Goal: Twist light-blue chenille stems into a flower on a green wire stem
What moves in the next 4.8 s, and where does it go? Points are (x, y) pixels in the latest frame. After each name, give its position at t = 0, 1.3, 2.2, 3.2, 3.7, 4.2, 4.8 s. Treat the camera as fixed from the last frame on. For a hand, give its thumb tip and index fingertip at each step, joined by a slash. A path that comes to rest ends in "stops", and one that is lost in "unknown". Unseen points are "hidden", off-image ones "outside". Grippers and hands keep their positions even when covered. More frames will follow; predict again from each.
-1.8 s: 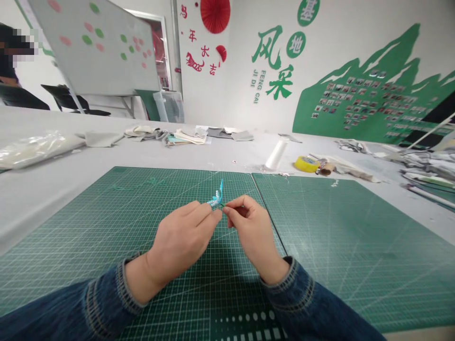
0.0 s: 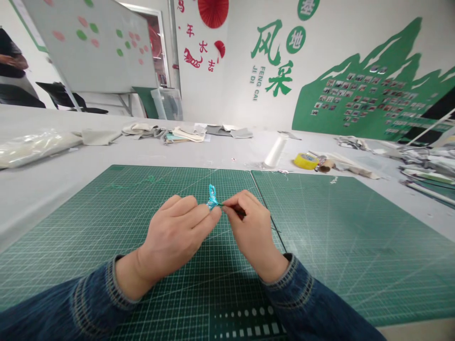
light-blue chenille flower on green wire stem: (213, 201) (222, 189) (201, 220) (218, 192) (213, 194) stops
left hand: (212, 215)/(218, 213) (216, 210)/(217, 214) (205, 207)/(205, 213) (218, 204)/(217, 207) (219, 204)/(213, 205) (216, 201)/(211, 203) (215, 202)/(209, 205)
right hand: (228, 206)/(225, 211) (226, 203)/(230, 201) (217, 214)/(210, 224) (220, 205)/(225, 205) (217, 206)/(221, 207) (218, 204)/(217, 207) (216, 208)/(218, 215)

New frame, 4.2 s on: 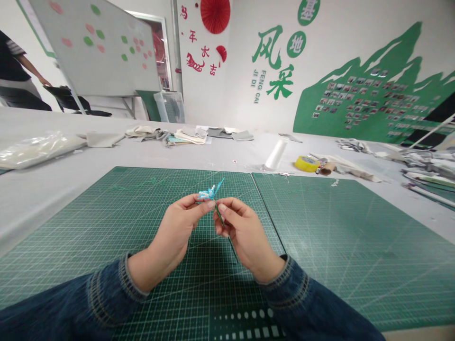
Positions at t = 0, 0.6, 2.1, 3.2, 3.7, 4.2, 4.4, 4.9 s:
light-blue chenille flower on green wire stem: (212, 195) (212, 194) (211, 200) (224, 186) (207, 201) (189, 232) (198, 218) (215, 194)
left hand: (217, 203)/(212, 204) (216, 204)/(210, 206) (209, 211)/(214, 207) (213, 209)/(217, 209) (205, 209)/(212, 205) (202, 215)/(204, 220) (206, 217)/(209, 222) (212, 214)/(218, 212)
right hand: (219, 205)/(218, 208) (217, 209)/(219, 216) (225, 210)/(218, 214) (227, 201)/(226, 203) (223, 209)/(216, 214) (213, 223)/(205, 231) (215, 219)/(208, 222) (225, 206)/(223, 212)

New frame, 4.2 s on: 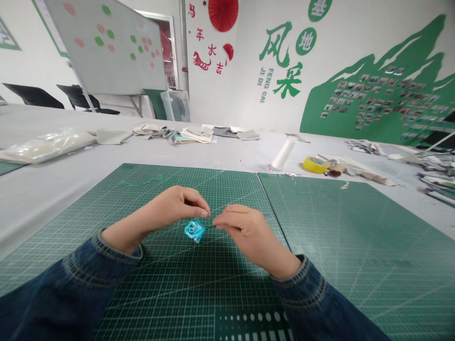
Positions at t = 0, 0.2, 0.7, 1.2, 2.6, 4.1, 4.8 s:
light-blue chenille flower on green wire stem: (196, 230) (205, 217) (222, 193) (206, 218) (212, 210) (206, 218) (236, 182)
left hand: (208, 214)/(210, 219) (213, 216)/(216, 221) (219, 213)/(225, 211) (214, 204)/(216, 203) (210, 203)/(215, 200) (211, 203)/(214, 202) (222, 208)/(225, 213)
right hand: (220, 222)/(211, 230) (222, 219)/(216, 221) (232, 206)/(230, 212) (229, 216)/(221, 221) (231, 211)/(224, 215) (227, 215)/(220, 222) (239, 199)/(237, 202)

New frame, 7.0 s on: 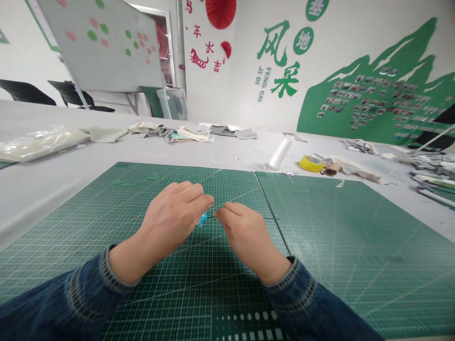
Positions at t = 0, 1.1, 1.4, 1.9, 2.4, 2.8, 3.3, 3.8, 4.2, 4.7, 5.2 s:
light-blue chenille flower on green wire stem: (203, 219) (221, 193) (211, 201) (193, 230) (220, 189) (221, 192) (215, 211) (205, 212) (224, 189) (218, 210) (198, 237)
left hand: (208, 204)/(209, 205) (218, 215)/(219, 218) (212, 208)/(214, 209) (209, 213)/(207, 217) (222, 213)/(219, 217) (220, 214)/(221, 218) (211, 207)/(212, 208) (210, 205)/(209, 209) (220, 216)/(223, 221) (210, 208)/(213, 209) (210, 211)/(211, 216)
right hand: (222, 216)/(216, 222) (231, 204)/(229, 209) (227, 209)/(221, 214) (217, 223)/(211, 233) (228, 204)/(229, 208) (228, 206)/(225, 205) (221, 214)/(219, 220) (220, 216)/(220, 218) (234, 201)/(232, 198) (226, 211)/(223, 216) (218, 228)/(216, 235)

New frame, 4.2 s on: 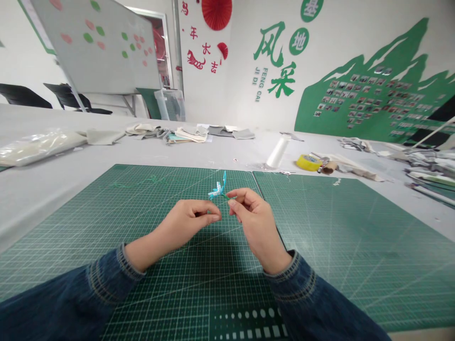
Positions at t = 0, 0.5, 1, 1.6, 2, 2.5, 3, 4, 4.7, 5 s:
light-blue chenille flower on green wire stem: (220, 189) (215, 210) (194, 238) (216, 193) (208, 199) (191, 230) (225, 185) (191, 239) (216, 192) (214, 212)
left hand: (217, 216)/(220, 221) (206, 208)/(210, 209) (207, 211)/(208, 217) (216, 216)/(217, 223) (211, 213)/(215, 213) (200, 193)/(200, 195) (215, 214)/(215, 217) (203, 202)/(203, 209) (215, 218)/(216, 225) (208, 210)/(212, 213)
right hand: (230, 201)/(228, 198) (223, 211)/(220, 216) (214, 228)/(213, 235) (233, 201)/(229, 203) (227, 206)/(223, 210) (214, 222)/(210, 229) (235, 198)/(234, 197) (212, 229)/(208, 237) (232, 201)/(226, 200) (223, 210)/(217, 216)

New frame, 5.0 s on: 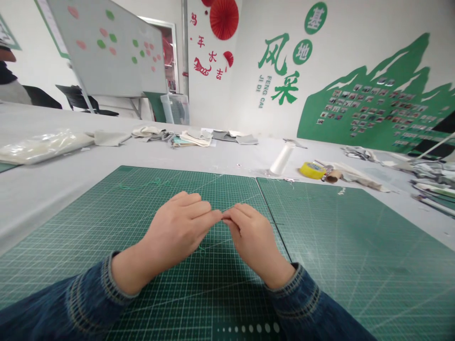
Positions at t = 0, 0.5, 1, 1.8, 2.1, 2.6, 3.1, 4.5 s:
light-blue chenille flower on green wire stem: (220, 219) (198, 237) (219, 200) (201, 225) (200, 230) (226, 194) (207, 227) (210, 204)
left hand: (214, 217)/(217, 219) (209, 216)/(207, 220) (222, 229)/(222, 236) (208, 205)/(208, 206) (210, 210)/(211, 214) (225, 227)/(227, 233) (212, 210)/(212, 212) (217, 219)/(218, 223)
right hand: (228, 217)/(222, 223) (218, 232)/(215, 240) (233, 211)/(231, 214) (227, 222)/(222, 231) (220, 227)/(219, 233) (241, 206)/(238, 207) (225, 221)/(222, 228) (230, 215)/(224, 220)

